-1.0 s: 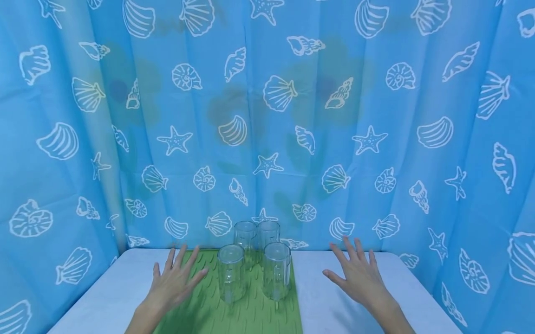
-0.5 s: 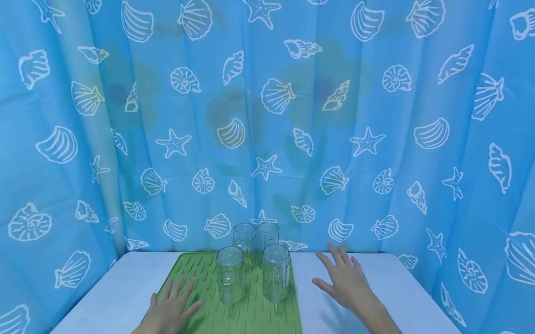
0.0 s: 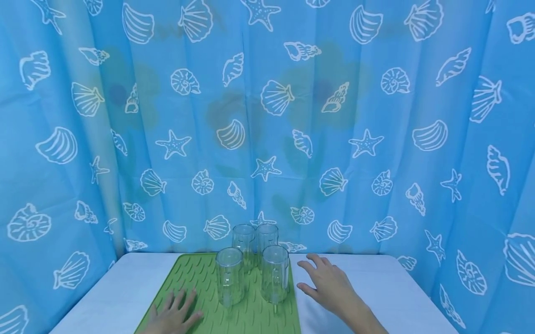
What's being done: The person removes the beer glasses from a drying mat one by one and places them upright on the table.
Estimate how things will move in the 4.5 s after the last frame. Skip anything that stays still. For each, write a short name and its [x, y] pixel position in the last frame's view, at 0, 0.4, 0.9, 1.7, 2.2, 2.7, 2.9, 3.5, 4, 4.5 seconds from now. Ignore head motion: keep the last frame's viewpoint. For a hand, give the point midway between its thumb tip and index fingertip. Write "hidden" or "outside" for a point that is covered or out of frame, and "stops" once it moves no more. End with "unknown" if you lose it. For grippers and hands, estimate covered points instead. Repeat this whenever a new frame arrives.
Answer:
clear beer glass with handle: [275, 274] [275, 274] [275, 274] [275, 274] [276, 274] [275, 274] [275, 274] [278, 265] [287, 248] [288, 240]
right hand: [301, 269] [291, 271] [281, 282] [278, 282] [278, 283] [278, 283] [278, 283] [282, 273] [291, 260] [293, 251]

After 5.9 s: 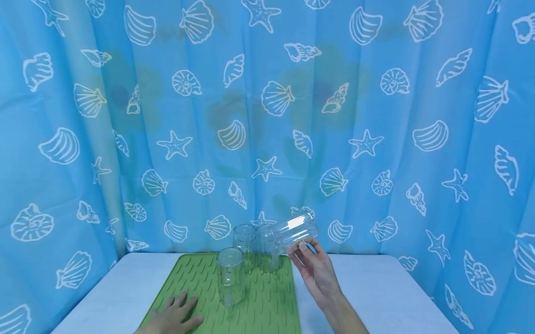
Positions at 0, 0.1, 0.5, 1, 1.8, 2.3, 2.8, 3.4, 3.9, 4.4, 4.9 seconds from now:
clear beer glass with handle: [295, 233] [295, 233] [294, 233] [289, 233] [288, 233] [288, 234] [285, 232] [281, 228] [280, 237] [282, 246] [282, 252]
left hand: [207, 303] [208, 301] [214, 279] [245, 245] [273, 222] [273, 222] [269, 219] [263, 216] [264, 217] [270, 222] [277, 227]
right hand: [305, 238] [305, 238] [304, 238] [305, 240] [306, 240] [303, 240] [298, 239] [308, 236] [314, 233] [305, 240] [292, 255]

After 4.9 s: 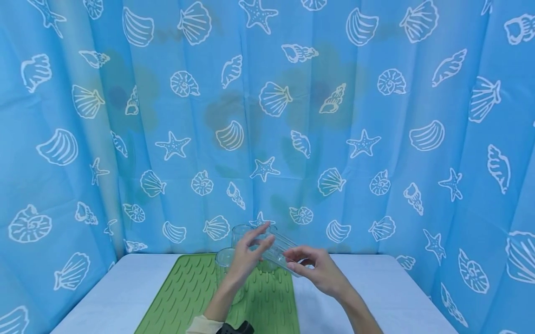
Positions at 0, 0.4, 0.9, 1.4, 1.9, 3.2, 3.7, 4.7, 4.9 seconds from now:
clear beer glass with handle: [280, 251] [281, 253] [281, 252] [289, 244] [297, 238] [306, 246] [305, 251] stops
left hand: [275, 227] [277, 229] [277, 229] [275, 231] [281, 238] [261, 233] [234, 244] [212, 298] [212, 305]
right hand: [290, 254] [289, 257] [290, 258] [300, 248] [306, 245] [312, 252] [311, 257] stops

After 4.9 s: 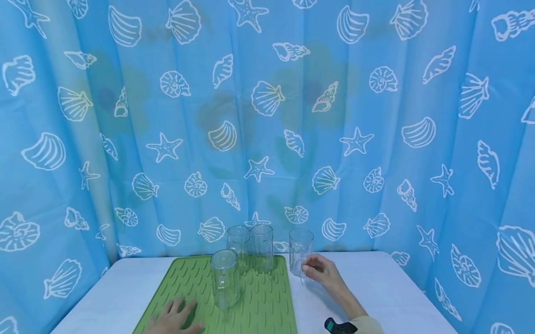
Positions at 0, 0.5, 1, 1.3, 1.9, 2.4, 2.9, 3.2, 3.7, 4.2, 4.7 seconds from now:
right hand: [306, 260] [305, 257] [306, 256] [309, 257] [304, 257] [292, 256] [272, 261] [263, 268] [243, 281] [230, 286] [227, 287]

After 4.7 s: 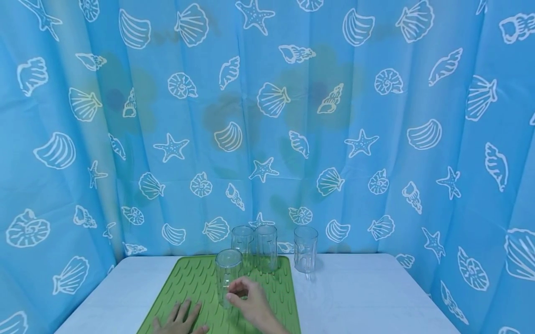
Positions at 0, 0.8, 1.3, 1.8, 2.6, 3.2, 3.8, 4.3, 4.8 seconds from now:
clear beer glass with handle: [230, 277] [232, 276] [241, 262] [253, 251] [261, 244] [267, 239] [272, 236] stops
left hand: [212, 310] [213, 310] [212, 309] [211, 310] [211, 310] [212, 309] [237, 266] [248, 236] [257, 230]
right hand: [232, 286] [234, 285] [244, 273] [256, 263] [268, 256] [278, 247] [284, 242] [287, 240] [289, 239]

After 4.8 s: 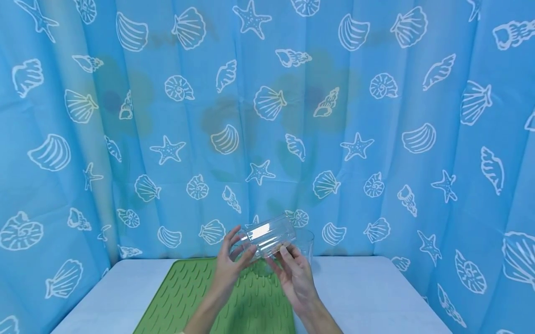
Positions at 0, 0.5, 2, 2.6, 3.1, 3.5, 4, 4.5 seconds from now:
clear beer glass with handle: [269, 238] [268, 238] [262, 237] [264, 243] [263, 251] [263, 257] [263, 261] [265, 263]
left hand: [253, 233] [251, 232] [244, 227] [246, 228] [250, 230] [254, 233] [259, 237] [262, 238]
right hand: [285, 242] [284, 242] [304, 233] [301, 235] [290, 244] [281, 254] [274, 265] [273, 268]

